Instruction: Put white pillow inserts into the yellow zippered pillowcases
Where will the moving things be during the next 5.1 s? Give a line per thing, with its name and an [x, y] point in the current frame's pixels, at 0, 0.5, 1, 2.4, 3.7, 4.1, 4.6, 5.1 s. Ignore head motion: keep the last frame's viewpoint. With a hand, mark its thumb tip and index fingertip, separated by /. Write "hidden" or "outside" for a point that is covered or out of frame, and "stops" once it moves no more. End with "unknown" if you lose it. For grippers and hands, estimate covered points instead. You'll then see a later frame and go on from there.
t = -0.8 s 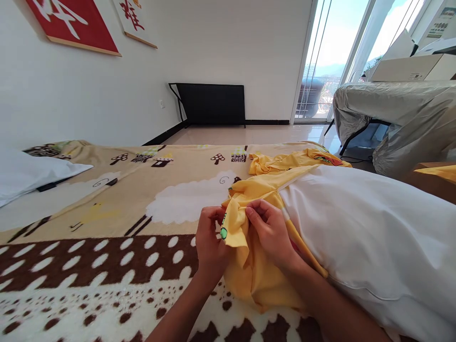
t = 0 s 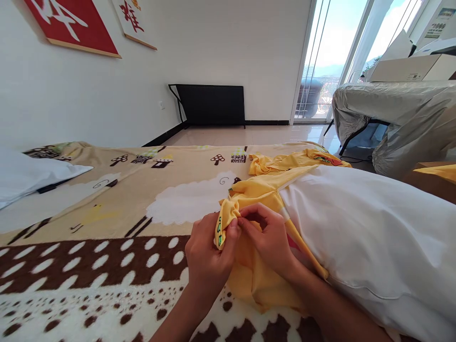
left hand: [233, 223]/[233, 226] [238, 228]/[235, 225] [227, 219]/[221, 213] [239, 223]/[238, 222] [235, 220]/[227, 237] [199, 217]/[225, 227] [236, 234]/[235, 229] [230, 228]/[224, 224]
right hand: [240, 220]/[239, 219] [241, 219]/[242, 220] [233, 228]/[235, 229] [240, 223]/[241, 225] [232, 228]/[238, 230] [238, 224]/[241, 228] [240, 221]/[242, 223] [241, 222]/[244, 225]

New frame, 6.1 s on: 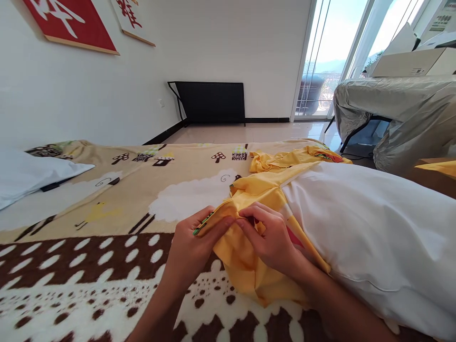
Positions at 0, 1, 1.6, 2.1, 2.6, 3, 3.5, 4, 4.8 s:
yellow zippered pillowcase with cartoon print: [258, 242] [270, 225] [254, 255] [250, 246] [238, 244] [225, 260] [226, 259] [228, 268] [222, 258]
white pillow insert: [378, 238] [378, 238] [450, 271] [437, 266] [404, 264] [384, 253] [378, 251] [388, 262] [370, 246]
left hand: [235, 218]/[229, 227] [176, 148]/[173, 145] [166, 200]/[165, 205] [156, 193]/[158, 189] [155, 193]/[156, 193] [220, 309]/[225, 295] [268, 312]/[262, 277] [221, 308]/[221, 288] [243, 280]/[237, 250]
right hand: [241, 221]/[238, 224] [317, 240]/[298, 216] [306, 288]/[321, 285] [301, 272]/[305, 275] [278, 287]/[300, 284] [281, 275]/[292, 269] [273, 281]/[272, 276] [276, 286]/[258, 289] [260, 262]/[256, 262]

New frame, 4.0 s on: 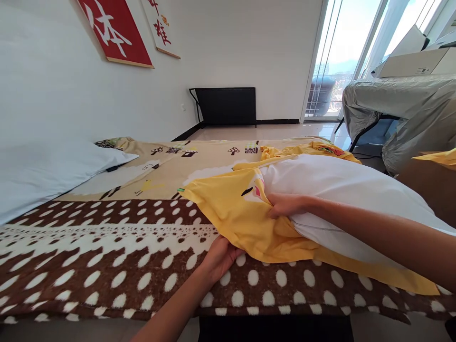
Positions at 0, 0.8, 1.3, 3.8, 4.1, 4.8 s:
yellow zippered pillowcase with cartoon print: [242, 211] [238, 207] [238, 203] [240, 204] [239, 207] [237, 201]
white pillow insert: [346, 198] [342, 198] [342, 198] hidden [343, 203] [331, 193]
left hand: [238, 238]/[237, 227] [253, 216]/[249, 204] [256, 216]/[253, 203] [223, 196]/[219, 191] [211, 194]/[208, 191] [196, 178]/[195, 179]
right hand: [274, 218]/[262, 221] [264, 212]/[262, 214] [258, 211]/[255, 214] unknown

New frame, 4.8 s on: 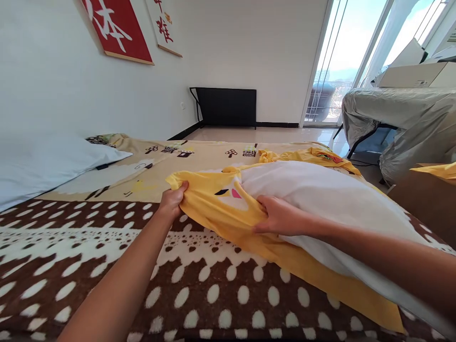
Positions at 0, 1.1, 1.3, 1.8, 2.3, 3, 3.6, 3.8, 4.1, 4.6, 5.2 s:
yellow zippered pillowcase with cartoon print: [232, 209] [225, 205] [225, 211] [223, 211] [224, 215] [226, 213] [225, 224] [203, 236] [222, 225] [216, 234] [290, 116]
white pillow insert: [331, 207] [329, 211] [330, 212] [331, 216] [333, 218] [334, 218] [342, 248] [323, 251] [322, 257] [314, 256] [375, 168]
left hand: [190, 182]/[189, 183] [257, 230]/[260, 231] [261, 241]/[263, 247] [252, 227]/[254, 220] [248, 259]/[247, 254] [255, 228]/[252, 221] [218, 240]/[216, 233] [225, 262]/[218, 247] [217, 274]/[220, 257] [247, 311]/[255, 273] [279, 219]/[282, 227]
right hand: [256, 233]/[259, 219] [264, 223]/[265, 219] [261, 227]/[264, 225] [259, 242]/[262, 243] [264, 240]/[262, 242] [259, 232]/[258, 236] [246, 208]/[255, 213] [214, 220]/[222, 212] [253, 197]/[262, 192] [273, 180]/[281, 181] [363, 135]/[369, 130]

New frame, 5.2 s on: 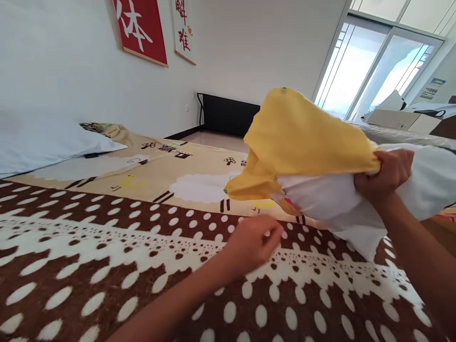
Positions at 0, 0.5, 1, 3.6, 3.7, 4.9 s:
yellow zippered pillowcase with cartoon print: [296, 138] [292, 189] [279, 183] [289, 183] stops
white pillow insert: [367, 195] [370, 210] [328, 195] [360, 190] stops
left hand: [280, 232]/[281, 240] [247, 149]/[248, 146] [257, 173]/[260, 175] [245, 169]/[240, 166] [242, 171]/[238, 172] [249, 167]/[243, 167]
right hand: [358, 164]/[363, 160] [347, 216]/[356, 210] [329, 179]/[324, 165] [253, 186]/[258, 189] [258, 179]/[262, 182] [272, 171]/[272, 165]

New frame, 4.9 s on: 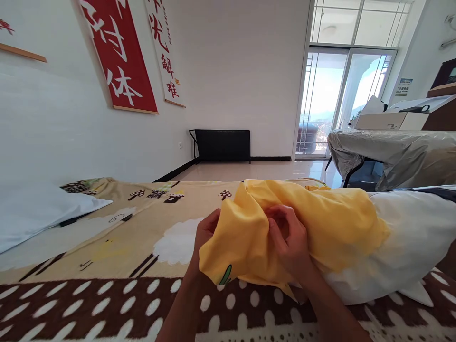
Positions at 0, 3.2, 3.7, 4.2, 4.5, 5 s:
yellow zippered pillowcase with cartoon print: [296, 233] [268, 267] [258, 285] [252, 298] [265, 284] [267, 285]
white pillow insert: [398, 242] [433, 308] outside outside outside outside
right hand: [270, 222]/[269, 213] [224, 209]/[232, 208] [218, 231]/[216, 216] [232, 244]/[221, 226] [240, 228]/[243, 222] [231, 233]/[240, 237]

